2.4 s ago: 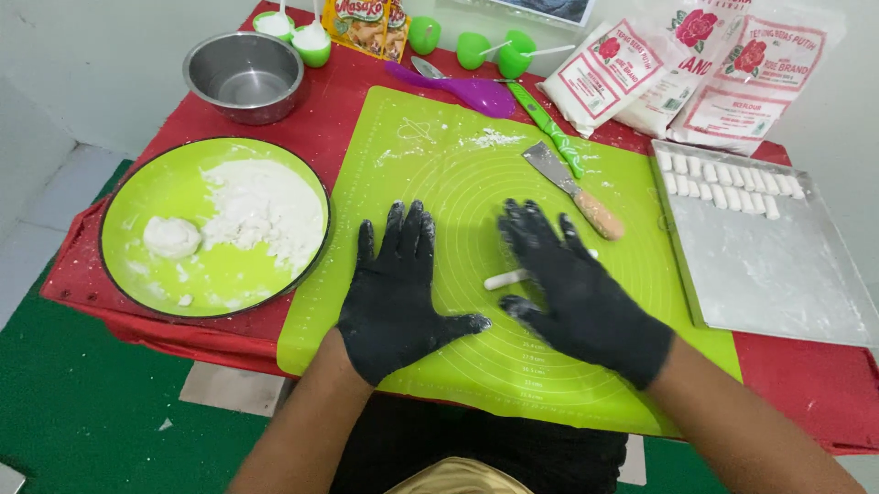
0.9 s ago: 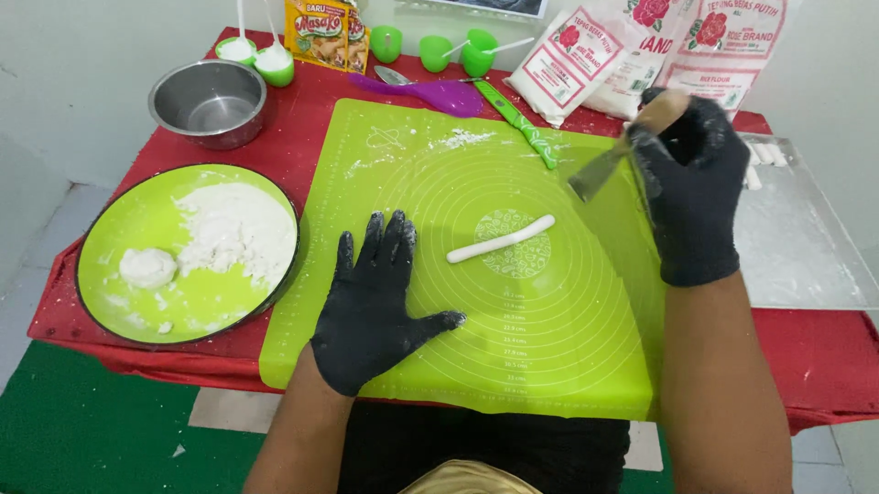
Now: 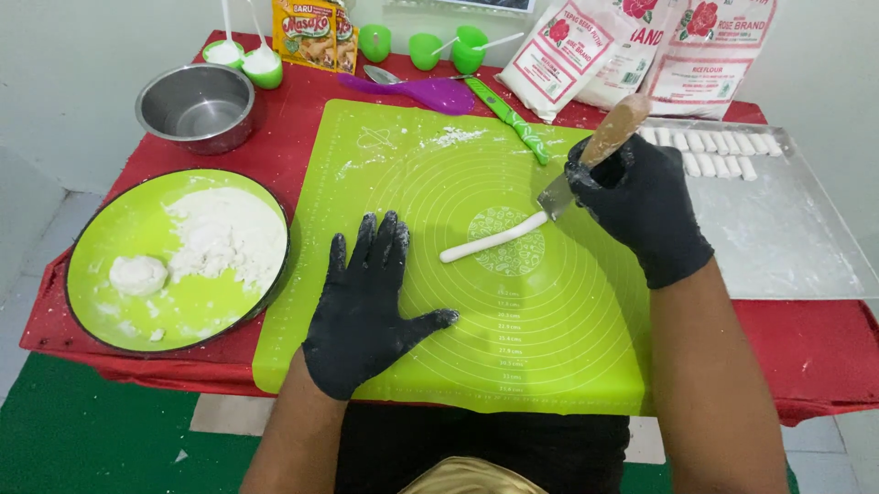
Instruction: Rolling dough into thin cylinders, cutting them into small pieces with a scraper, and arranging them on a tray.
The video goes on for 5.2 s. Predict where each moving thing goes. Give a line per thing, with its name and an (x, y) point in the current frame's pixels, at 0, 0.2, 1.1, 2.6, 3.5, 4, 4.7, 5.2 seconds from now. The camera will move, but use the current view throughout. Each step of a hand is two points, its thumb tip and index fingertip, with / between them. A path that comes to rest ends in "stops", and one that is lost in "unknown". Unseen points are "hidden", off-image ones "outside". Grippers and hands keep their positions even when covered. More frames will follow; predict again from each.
metal scraper with wooden handle: (588, 159) (584, 160) (576, 170) (532, 192) (478, 221) (463, 218) (466, 215) (497, 193)
right hand: (578, 173)/(583, 155) (575, 175)/(581, 156) (571, 180)/(571, 171) (517, 202)/(510, 190) (461, 238)/(459, 220) (451, 235)/(459, 232) (451, 231)/(449, 215) (482, 201)/(479, 190)

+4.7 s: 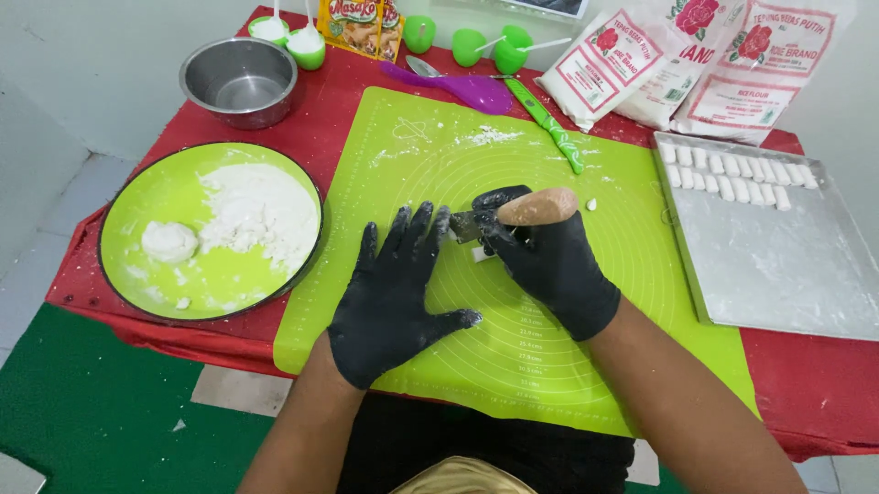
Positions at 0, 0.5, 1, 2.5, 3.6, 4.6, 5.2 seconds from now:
metal scraper with wooden handle: (504, 215) (540, 196) (550, 211) (609, 180) (578, 197) (656, 164) (647, 169)
right hand: (486, 229)/(486, 214) (522, 202)/(520, 191) (536, 219)/(533, 207) (592, 194)/(587, 179) (566, 205)/(567, 209) (631, 168)/(625, 166) (627, 171)/(629, 172)

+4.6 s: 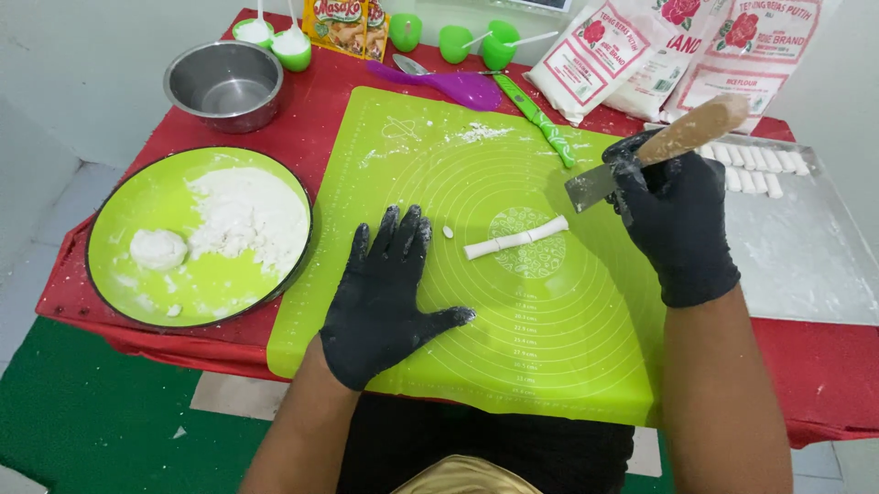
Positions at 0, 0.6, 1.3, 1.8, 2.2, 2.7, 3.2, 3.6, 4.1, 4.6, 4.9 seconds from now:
metal scraper with wooden handle: (643, 156) (635, 161) (656, 157) (661, 170) (671, 171) (562, 198) (625, 162) (599, 152) (580, 183) (526, 233) (515, 229)
left hand: (467, 317)/(425, 223) (466, 317)/(424, 224) (467, 317)/(424, 224) (466, 316)/(427, 224) (470, 299)/(440, 204) (465, 195)/(463, 164) (451, 236)/(455, 217) (461, 215)/(459, 209) (477, 196)/(486, 178) (486, 190)/(497, 146) (488, 188)/(498, 147)
right hand: (618, 161)/(612, 159) (615, 164)/(617, 165) (632, 166)/(634, 160) (650, 177)/(652, 167) (669, 171)/(667, 161) (551, 197)/(564, 175) (601, 156)/(629, 136) (590, 166)/(604, 147) (575, 185)/(570, 174) (506, 208)/(507, 190) (522, 215)/(499, 188)

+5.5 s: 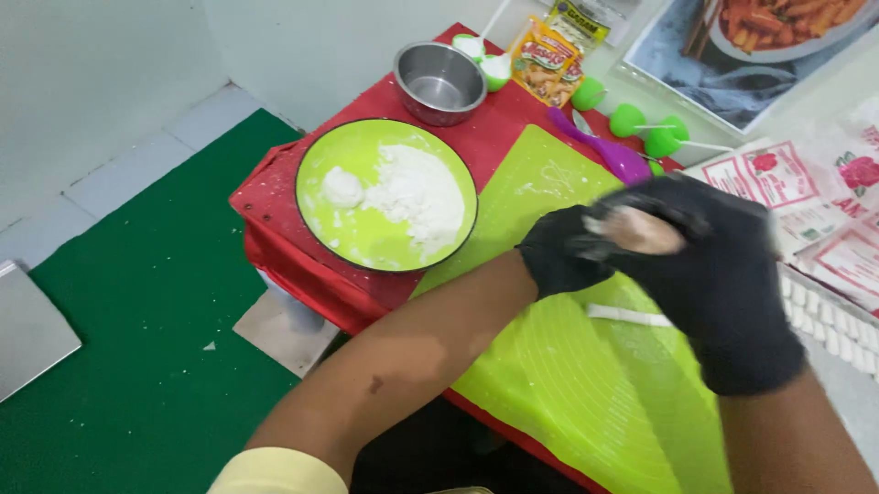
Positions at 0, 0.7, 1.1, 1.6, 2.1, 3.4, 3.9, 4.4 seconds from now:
metal scraper with wooden handle: (646, 231) (783, 211) (748, 299) (720, 304) (709, 304) (711, 296) (715, 299) (697, 290)
left hand: (610, 244)/(623, 212) (617, 246)/(614, 232) (608, 263)/(613, 246) (614, 265)/(612, 250) (616, 264)/(615, 250) (624, 268)/(628, 256) (631, 272)/(638, 270) (611, 274)/(634, 264)
right hand: (601, 221)/(605, 211) (774, 199)/(741, 176) (756, 287)/(746, 278) (707, 279)/(725, 294) (697, 278)/(715, 293) (698, 278)/(717, 294) (707, 279)/(724, 293) (697, 269)/(699, 291)

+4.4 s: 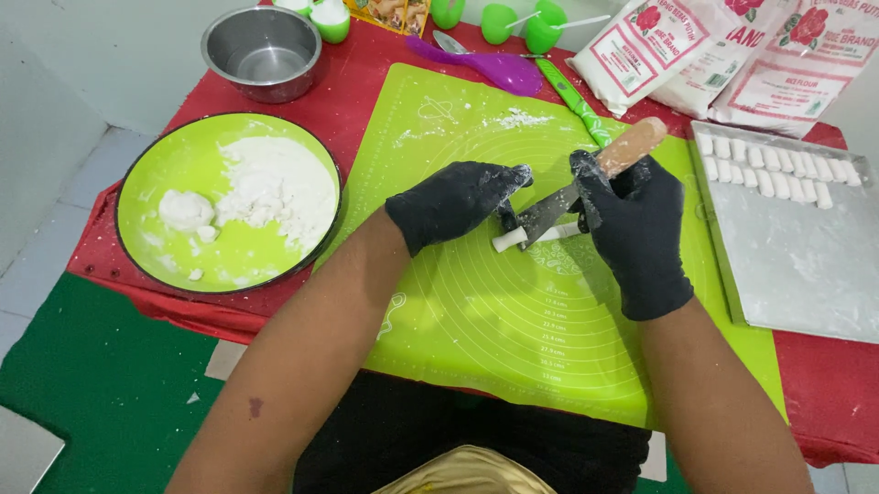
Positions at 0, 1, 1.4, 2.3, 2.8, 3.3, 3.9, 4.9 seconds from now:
metal scraper with wooden handle: (588, 181) (575, 189) (571, 193) (575, 189) (609, 125) (562, 158) (608, 144) (874, 216)
short white dough piece: (510, 239) (509, 237) (507, 241) (513, 226) (532, 102) (489, 123) (579, 126) (867, 196)
left hand: (509, 194)/(532, 174) (516, 170)/(527, 175) (518, 153)/(521, 187) (511, 143)/(516, 171) (545, 166)/(567, 143) (535, 154)/(535, 180) (552, 190)/(563, 192) (543, 166)/(567, 167)
right hand: (581, 158)/(590, 181) (570, 168)/(576, 196) (563, 171)/(572, 200) (605, 155)/(598, 173) (641, 124)/(612, 130) (631, 157)/(587, 151) (619, 191)/(614, 155) outside/(869, 199)

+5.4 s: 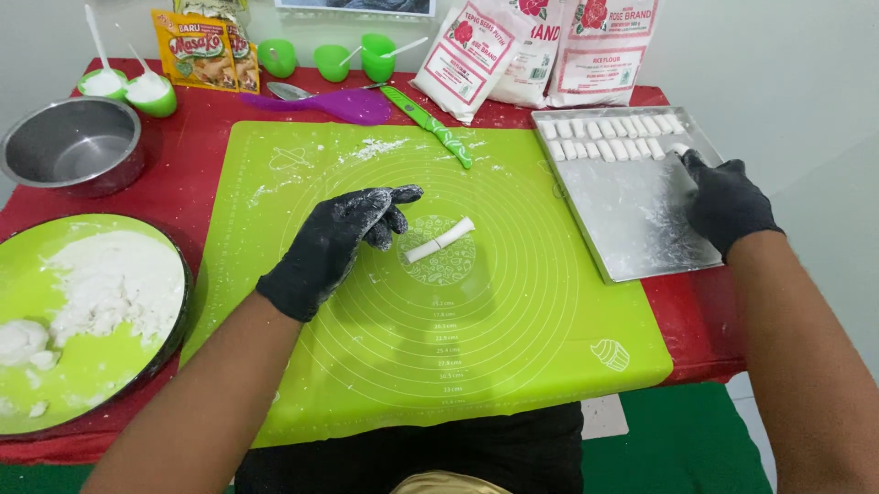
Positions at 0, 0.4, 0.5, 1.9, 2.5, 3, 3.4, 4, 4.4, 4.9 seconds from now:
metal scraper with wooden handle: (689, 165) (685, 177) (686, 178) (703, 155) (693, 134) (692, 133) (594, 133) (445, 159) (491, 171) (467, 194)
short white dough piece: (680, 150) (677, 162) (677, 164) (686, 172) (671, 148) (665, 152) stops
left hand: (383, 199)/(413, 192) (383, 199)/(413, 193) (383, 199)/(413, 193) (383, 202)/(413, 195) (384, 201)/(411, 194) (382, 199)/(413, 192) (381, 205)/(401, 184) (379, 193)/(384, 182) (390, 209)/(399, 199) (396, 222)/(401, 215)
right hand: (696, 200)/(682, 154) (706, 208)/(680, 170) (710, 212)/(680, 175) (693, 183)/(705, 162) (684, 159)/(687, 140) (683, 161)/(687, 143) (617, 175)/(602, 153) (480, 171)/(481, 132) (478, 166)/(487, 161) (464, 190)/(469, 182)

